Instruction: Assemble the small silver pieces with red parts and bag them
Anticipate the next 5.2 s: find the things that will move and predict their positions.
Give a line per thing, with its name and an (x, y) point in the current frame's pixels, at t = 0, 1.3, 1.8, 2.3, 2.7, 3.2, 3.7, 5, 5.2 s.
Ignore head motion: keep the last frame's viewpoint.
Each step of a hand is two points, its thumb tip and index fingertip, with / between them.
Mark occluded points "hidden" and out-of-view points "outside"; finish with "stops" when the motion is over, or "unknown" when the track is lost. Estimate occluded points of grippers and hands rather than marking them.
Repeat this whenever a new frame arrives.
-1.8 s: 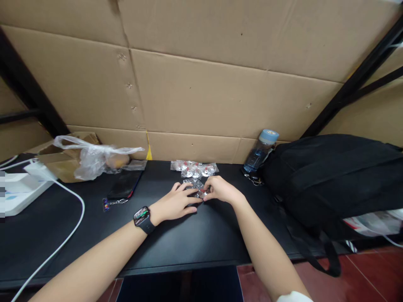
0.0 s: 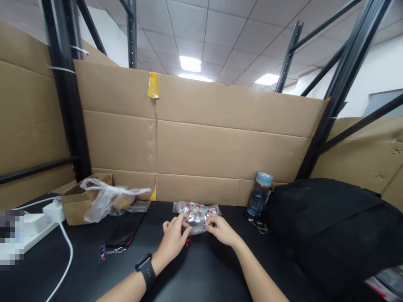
small clear plastic bag: (197, 225) (180, 217) (177, 218) (173, 218) stops
assembled silver disc with red part: (197, 221) (180, 216) hidden hidden hidden hidden hidden hidden hidden
round silver disc: hidden hidden (219, 227) (207, 223) (203, 224) (208, 221) (206, 223) (194, 225) (194, 225)
small red plastic part: (187, 242) (187, 242) (187, 242) (188, 225) (193, 231) (195, 229) (188, 234) (188, 227) (189, 225)
left hand: (188, 228)/(190, 223) (179, 214)/(179, 216) (186, 238)/(188, 234) (189, 226)/(193, 220) (190, 229)/(192, 228) (187, 234)/(197, 233) (186, 231)/(189, 234) (189, 225)/(190, 225) (189, 226)/(190, 226)
right hand: (207, 228)/(207, 232) (209, 219)/(206, 216) (219, 235)/(216, 225) (204, 232)/(201, 218) (198, 234)/(197, 220) (205, 229)/(203, 217) (205, 232)/(201, 220) (191, 236)/(194, 221) (191, 234)/(195, 227)

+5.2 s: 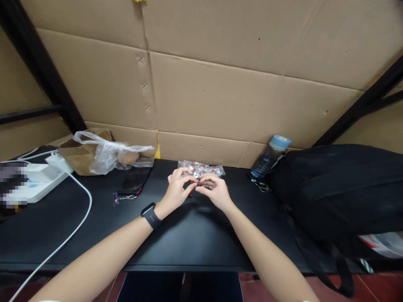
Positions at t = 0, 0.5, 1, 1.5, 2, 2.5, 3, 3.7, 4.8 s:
round silver disc: (201, 183) (200, 180) (200, 192) (205, 195) (205, 195) (205, 195) (205, 195) (205, 195) hidden
round silver disc: hidden hidden hidden (222, 187) (223, 188) (214, 181) (197, 181) (198, 178) (195, 197)
small red plastic part: (195, 182) (199, 186) (202, 191) (206, 194) (206, 194) (206, 194) (206, 194) (206, 194) hidden
small red plastic part: (192, 195) (192, 195) (192, 195) (194, 193) (195, 191) (195, 184) (192, 181) (196, 181) (198, 198)
left hand: (195, 183)/(196, 182) (197, 184)/(201, 177) (194, 188)/(196, 182) (193, 196)/(194, 197) (194, 191)/(194, 191) (197, 186)/(196, 184) (194, 181)/(196, 181) (193, 182)/(194, 181) (153, 170)/(158, 161)
right hand: (197, 190)/(201, 184) (200, 185)/(201, 187) (204, 188)/(205, 190) (223, 194)/(220, 186) (223, 195)/(220, 186) (211, 189)/(209, 177) (195, 191)/(199, 177) (199, 186)/(199, 183) (199, 194)/(200, 197)

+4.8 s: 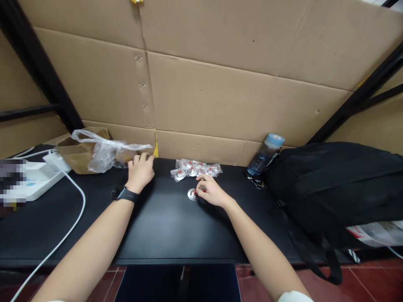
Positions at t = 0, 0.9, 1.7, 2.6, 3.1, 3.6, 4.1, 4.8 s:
small clear plastic bag: hidden (198, 194) (196, 179) (203, 190) (204, 187) (204, 188) (204, 190) (202, 192)
round silver disc: (193, 194) (204, 193) (203, 179) (215, 188) (216, 191) (214, 192) (204, 187) (200, 185)
small red plastic part: (195, 194) (206, 191) hidden (215, 186) (216, 188) (213, 190) (205, 187) hidden
left hand: (151, 168)/(156, 159) (198, 196)/(198, 195) (192, 179)/(193, 178) (197, 202)/(202, 193) (197, 208)/(207, 200) (197, 206)/(206, 199) (197, 207)/(205, 201) (193, 193)/(196, 190)
right hand: (197, 191)/(198, 194) (208, 193)/(205, 192) (200, 179)/(200, 178) (215, 197)/(210, 187) (214, 201)/(213, 194) (211, 199)/(213, 193) (209, 190)/(210, 184) (206, 188)/(204, 183)

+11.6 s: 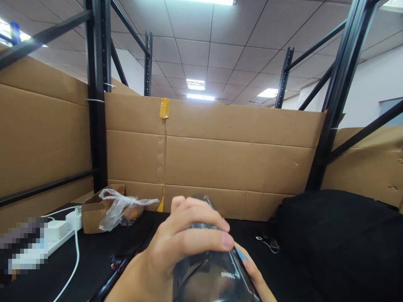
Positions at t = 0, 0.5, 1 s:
translucent blue water bottle: (211, 264) outside outside

